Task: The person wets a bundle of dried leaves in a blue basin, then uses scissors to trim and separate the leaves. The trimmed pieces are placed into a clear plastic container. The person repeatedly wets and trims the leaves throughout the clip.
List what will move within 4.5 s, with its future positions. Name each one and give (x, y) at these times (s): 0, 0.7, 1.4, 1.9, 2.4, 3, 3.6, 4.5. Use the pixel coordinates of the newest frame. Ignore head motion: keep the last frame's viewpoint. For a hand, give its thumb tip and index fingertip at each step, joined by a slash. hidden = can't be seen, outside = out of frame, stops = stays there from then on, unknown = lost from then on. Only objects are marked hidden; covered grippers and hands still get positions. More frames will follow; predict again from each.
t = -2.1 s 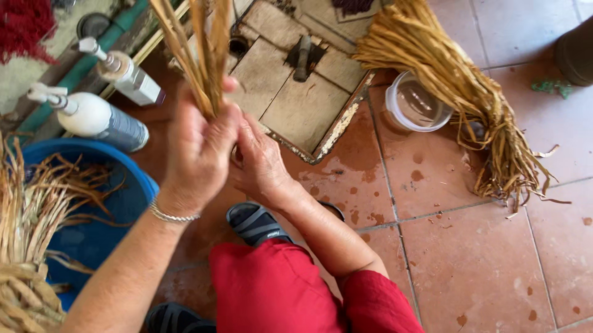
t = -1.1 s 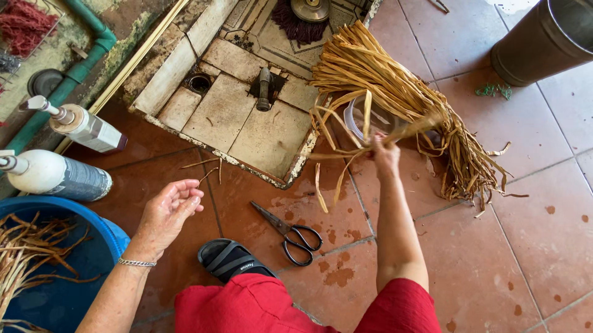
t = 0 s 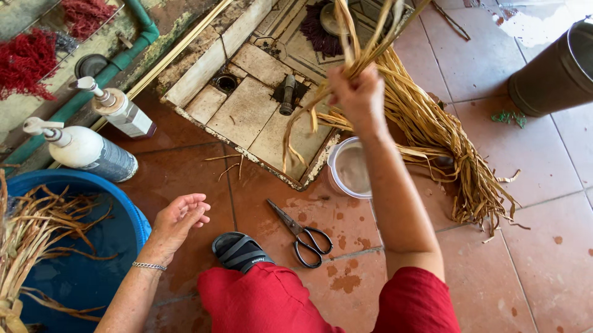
small bunch of dried leaves: (350, 74) (371, 167) (371, 170) (358, 157) stops
large tied bundle of dried leaves: (20, 254) (20, 254) (20, 254) (20, 254) (20, 254) (20, 254) outside outside
left hand: (200, 207)/(204, 198) (199, 221)/(203, 214) (176, 238)/(180, 229) (186, 239)/(190, 232) (185, 238)/(189, 230) (123, 251)/(123, 241) (2, 262)/outside (60, 285)/(43, 256)
right hand: (331, 73)/(333, 79) (436, 190)/(422, 190) (404, 196)/(392, 210) (334, 183)/(340, 178) (369, 152)/(377, 152) (380, 180)/(392, 150) (130, 177)/(119, 164) (22, 171)/(24, 190)

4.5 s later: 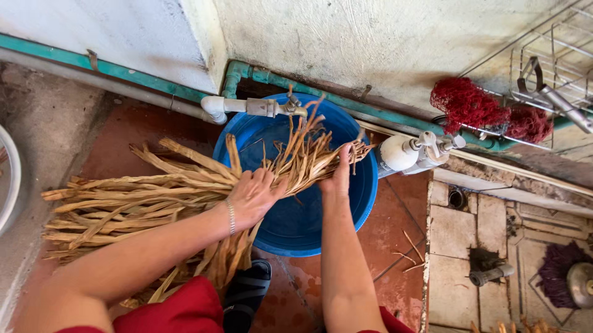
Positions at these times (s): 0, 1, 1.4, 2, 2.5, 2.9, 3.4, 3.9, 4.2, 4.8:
large tied bundle of dried leaves: (218, 196) (253, 202) (252, 196) (230, 208) (213, 204) (182, 205) (148, 179) (211, 172) (230, 206) (323, 207)
left hand: (265, 195)/(285, 175) (306, 109)/(302, 120) (296, 131)/(276, 110) (253, 225)/(255, 163) (221, 174)/(209, 137) (230, 210)/(202, 162) (122, 151)/(134, 126) (178, 186)/(160, 130) (205, 176)/(206, 134) (254, 168)/(250, 167)
right hand: (349, 137)/(325, 132) (315, 133)/(321, 120) (348, 136)/(325, 130) (303, 167)/(302, 159) (307, 149)/(307, 141) (303, 144)/(310, 133) (312, 134)/(304, 131) (335, 163)/(329, 177) (387, 176)/(393, 159) outside

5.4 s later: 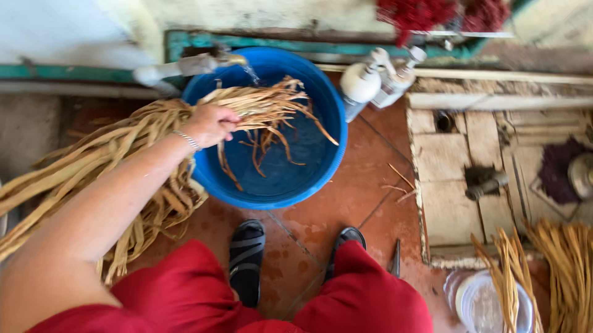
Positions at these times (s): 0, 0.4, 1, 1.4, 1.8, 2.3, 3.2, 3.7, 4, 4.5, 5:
large tied bundle of dried leaves: (176, 130) (175, 128) (177, 129) (160, 131) (162, 130) (164, 129) (176, 127) (171, 127) stops
black-handled scissors: (396, 262) (437, 249) (303, 118) (268, 158) (261, 158) (266, 162) (286, 153) (282, 145) (280, 150) (289, 136) (294, 143)
left hand: (240, 124)/(244, 119) (251, 110)/(250, 106) (241, 120)/(245, 115) (240, 111)/(237, 112) (243, 120)/(241, 120) (242, 108)/(245, 109) (245, 95)/(245, 96) (252, 88)/(251, 85) (250, 86)/(249, 88) (254, 98)/(253, 100) (247, 87)/(247, 92)
right hand: (384, 265)/(391, 254) (432, 234)/(432, 229) (305, 132)/(294, 125) (268, 165)/(266, 164) (258, 163)/(258, 168) (266, 167)/(256, 168) (291, 155)/(274, 159) (283, 150)/(273, 151) (282, 155)/(276, 160) (284, 147)/(289, 142) (304, 146)/(283, 145)

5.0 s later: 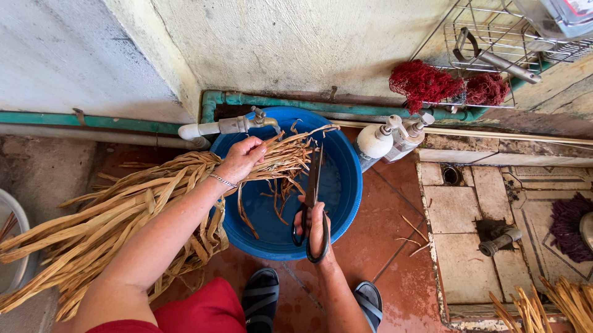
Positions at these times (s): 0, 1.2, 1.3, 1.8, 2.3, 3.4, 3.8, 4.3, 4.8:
black-handled scissors: (312, 196) (289, 206) (294, 203) (294, 201) (297, 193) (298, 193) (302, 183) (304, 199) (289, 202)
left hand: (271, 144)/(270, 147) (259, 165)/(259, 154) (258, 169)/(256, 164) (260, 151)/(260, 149) (263, 150)/(258, 144) (267, 150)/(260, 154) (269, 153)/(262, 152) (281, 168)/(276, 158) (265, 142)/(263, 149)
right hand: (323, 200)/(301, 197) (297, 204)/(282, 221) (300, 204)/(284, 216) (296, 205)/(285, 218) (290, 206)/(300, 192) (299, 203)/(293, 196) (302, 190)/(294, 193) (304, 210)/(293, 201) (291, 209)/(283, 208)

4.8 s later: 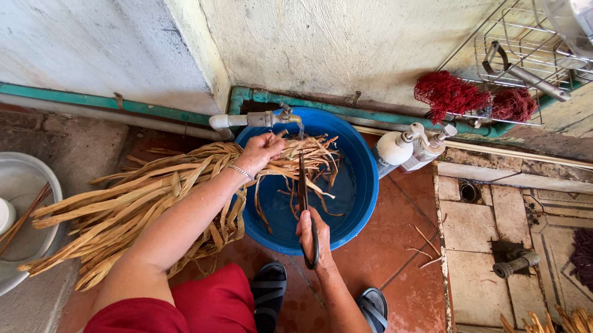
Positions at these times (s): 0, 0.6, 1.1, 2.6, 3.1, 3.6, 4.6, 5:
black-handled scissors: (304, 202) (310, 196) (350, 203) (347, 199) (340, 199) (332, 200) (308, 194) (315, 194)
left hand: (286, 142)/(283, 148) (293, 151)/(286, 154) (317, 162)/(332, 157) (273, 194)/(273, 192) (272, 180)/(274, 175) (271, 160)/(276, 155) (287, 163)/(285, 160) (285, 160)/(283, 160)
right hand: (306, 209)/(297, 207) (312, 204)/(299, 209) (356, 209)/(337, 198) (354, 202)/(334, 199) (345, 203)/(327, 200) (334, 202)/(318, 202) (298, 201)/(307, 196) (309, 201)/(306, 200)

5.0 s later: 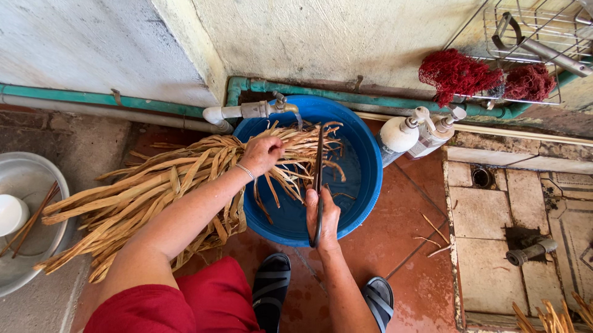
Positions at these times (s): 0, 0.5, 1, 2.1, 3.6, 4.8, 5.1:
large tied bundle of dried leaves: (221, 161) (220, 162) (224, 162) (221, 162) (224, 163) (229, 184) (232, 190)
black-handled scissors: (318, 183) (320, 179) (337, 188) (299, 188) (348, 183) (326, 204) hidden
left hand: (286, 149)/(284, 149) (286, 152)/(285, 148) (291, 157)/(285, 156) (283, 148)/(281, 148) (262, 202)/(259, 199) (250, 212)/(235, 176) (251, 225)/(250, 191)
right hand: (311, 190)/(309, 190) (314, 186)/(318, 183) (337, 192)/(325, 189) (302, 187)/(290, 195) (351, 183)/(332, 187) (321, 188)/(331, 189) (273, 185)/(274, 196)

